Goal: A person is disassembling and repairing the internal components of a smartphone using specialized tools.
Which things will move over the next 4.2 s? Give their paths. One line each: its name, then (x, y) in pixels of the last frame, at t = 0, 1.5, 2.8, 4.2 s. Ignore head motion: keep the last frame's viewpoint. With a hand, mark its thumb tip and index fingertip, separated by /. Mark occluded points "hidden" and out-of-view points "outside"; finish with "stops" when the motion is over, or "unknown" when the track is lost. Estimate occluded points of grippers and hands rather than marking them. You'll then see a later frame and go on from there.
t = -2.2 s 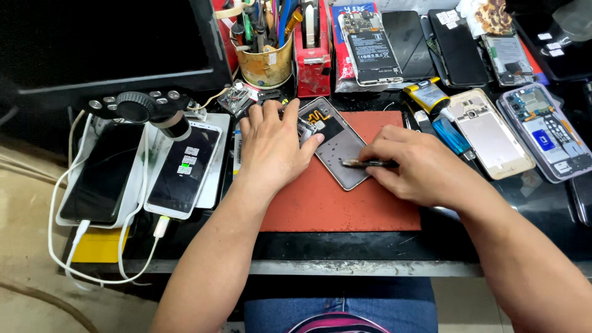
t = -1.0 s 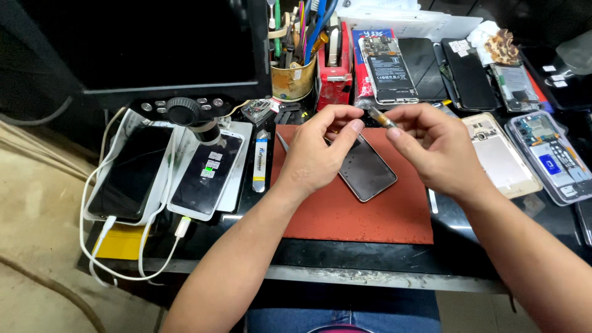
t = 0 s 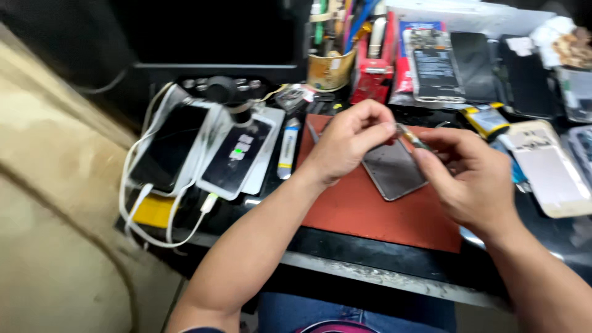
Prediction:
craft knife with black handle and brass collar: (419, 143) (425, 141) (464, 73) (433, 168)
opened white smartphone with exposed battery: (435, 65) (435, 65) (433, 63) (364, 85)
left hand: (393, 127)/(391, 128) (391, 120)/(403, 120) (380, 118)/(395, 101) (366, 109)/(371, 80)
right hand: (418, 152)/(419, 131) (429, 147)/(423, 135) (421, 79)/(439, 88) (429, 168)/(426, 159)

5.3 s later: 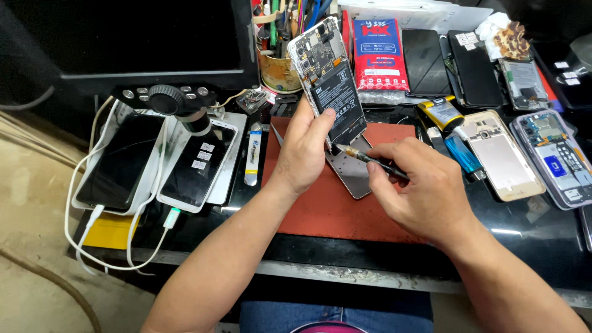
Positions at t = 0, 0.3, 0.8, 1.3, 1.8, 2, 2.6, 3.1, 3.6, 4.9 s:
craft knife with black handle and brass collar: (374, 162) (368, 159) (371, 160) (365, 158) (369, 163) (361, 159) (397, 142) (404, 137) (404, 138) (402, 143)
opened white smartphone with exposed battery: (327, 86) (335, 85) (338, 87) (340, 88) (345, 90) (348, 92) (329, 99) (329, 98) (349, 105) (347, 103)
left hand: (330, 109)/(337, 81) (336, 111)/(344, 85) (340, 112)/(342, 78) (339, 112)/(344, 79) (340, 115)/(339, 81) (341, 117)/(340, 84) (327, 108)/(329, 83) (321, 107)/(324, 81) (355, 118)/(366, 112) (357, 117)/(362, 117)
right hand: (374, 164)/(369, 156) (374, 163)/(365, 156) (366, 170)/(366, 128) (375, 157)/(369, 133) (366, 172)/(360, 138) (368, 163)/(365, 140) (398, 144)/(388, 132) (410, 137)/(404, 128) (407, 138)/(399, 129) (400, 139)/(393, 129)

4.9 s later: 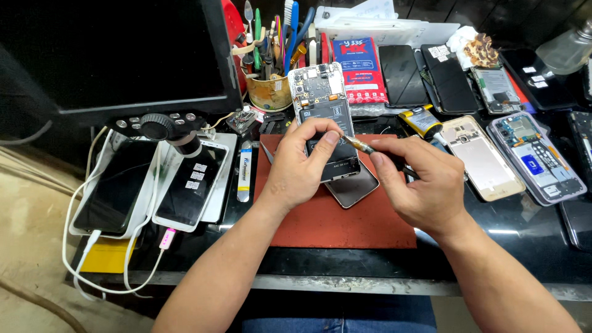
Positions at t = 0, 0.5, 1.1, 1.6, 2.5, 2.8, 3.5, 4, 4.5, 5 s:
craft knife with black handle and brass collar: (376, 154) (379, 155) (375, 154) (374, 161) (350, 169) (351, 168) (347, 167) (376, 155) (382, 151) (382, 154)
opened white smartphone with exposed battery: (324, 120) (323, 120) (321, 120) (307, 109) (310, 104) (310, 105) (312, 102) (324, 120) (324, 117) (322, 110)
left hand: (335, 132)/(340, 132) (335, 132)/(341, 131) (335, 132)/(340, 131) (313, 140)/(325, 99) (315, 150)/(322, 96) (310, 149)/(320, 94) (314, 151)/(323, 92) (339, 142)/(344, 132) (339, 137)/(342, 131) (340, 133)/(342, 126)
right hand: (375, 150)/(368, 142) (370, 153)/(368, 143) (368, 153)/(368, 143) (368, 162)/(367, 148) (363, 171)/(352, 150) (362, 168)/(356, 148) (354, 170)/(347, 149) (370, 157)/(364, 141) (375, 148)/(369, 135) (374, 151)/(368, 141)

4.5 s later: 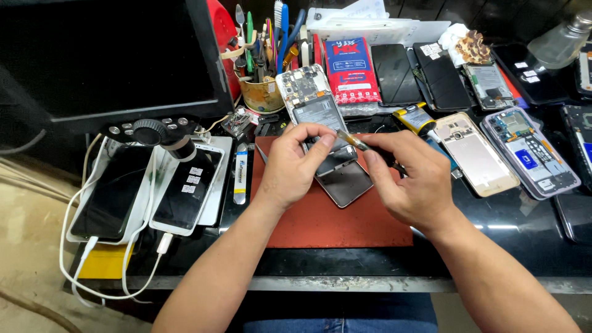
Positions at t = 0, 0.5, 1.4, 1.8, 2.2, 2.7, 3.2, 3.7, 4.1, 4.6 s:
craft knife with black handle and brass collar: (372, 151) (372, 153) (361, 161) (355, 161) (352, 161) (348, 164) (368, 157) stops
opened white smartphone with exposed battery: (314, 118) (312, 112) (294, 104) (306, 104) (306, 104) (308, 105) (292, 109) (316, 118) stops
left hand: (330, 138)/(333, 132) (330, 134)/(333, 127) (302, 133)/(296, 89) (314, 139)/(314, 93) (311, 139)/(312, 92) (313, 141)/(314, 93) (298, 128)/(312, 109) (330, 139)/(333, 129) (328, 137)/(331, 134) (326, 135)/(333, 134)
right hand: (365, 148)/(359, 135) (364, 151)/(358, 141) (359, 165)/(356, 139) (360, 164)/(353, 140) (360, 160)/(352, 140) (345, 168)/(338, 145) (356, 159)/(350, 145) (358, 157)/(357, 147) (357, 157)/(354, 151) (362, 156)/(360, 148)

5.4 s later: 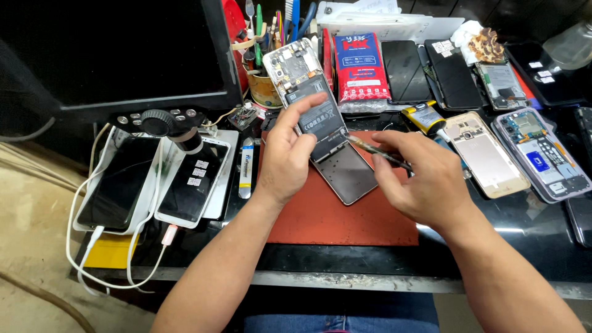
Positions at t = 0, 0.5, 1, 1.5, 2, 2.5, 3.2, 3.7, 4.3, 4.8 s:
craft knife with black handle and brass collar: (380, 153) (382, 152) (371, 149) (373, 154) (367, 150) (371, 151) (377, 148) stops
opened white smartphone with exposed battery: (306, 100) (304, 95) (317, 95) (318, 100) (318, 99) (307, 98) (328, 112) (327, 115) (322, 111) (324, 110)
left hand: (311, 136)/(323, 92) (314, 140)/(325, 91) (319, 146)/(332, 91) (316, 145)/(329, 92) (314, 144)/(326, 87) (308, 134)/(318, 82) (343, 134)/(345, 126) (336, 136)/(339, 133) (328, 130)/(332, 134) (337, 130)/(339, 127)
right hand: (375, 152)/(371, 138) (378, 152)/(378, 136) (382, 149)/(376, 134) (370, 163)/(363, 132) (378, 150)/(370, 136) (381, 147)/(373, 139) (376, 150)/(371, 139) (374, 151)/(368, 142) stops

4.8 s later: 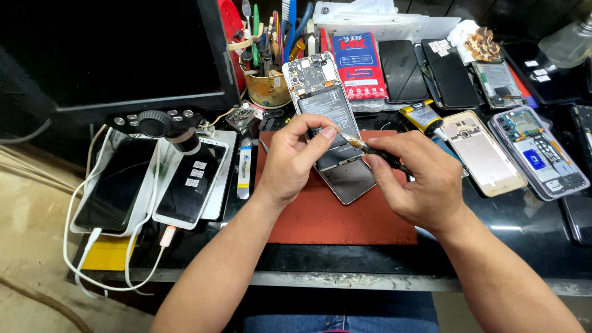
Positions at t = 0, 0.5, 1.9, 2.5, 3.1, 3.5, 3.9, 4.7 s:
craft knife with black handle and brass collar: (375, 152) (373, 151) (353, 167) (349, 165) (343, 165) (351, 170) (360, 159) (373, 174)
opened white smartphone with exposed battery: (322, 111) (322, 110) (304, 90) (314, 92) (314, 92) (315, 93) (297, 97) (298, 105)
left hand: (334, 131)/(337, 128) (336, 133)/(339, 127) (325, 139)/(305, 79) (323, 141)/(323, 85) (322, 140)/(321, 86) (325, 141)/(324, 88) (300, 123)/(294, 79) (309, 123)/(316, 99)
right hand: (367, 152)/(364, 140) (368, 150)/(364, 141) (344, 179)/(341, 141) (350, 169)/(339, 141) (349, 171)/(340, 145) (344, 174)/(336, 146) (361, 163)/(353, 150) (370, 178)/(363, 171)

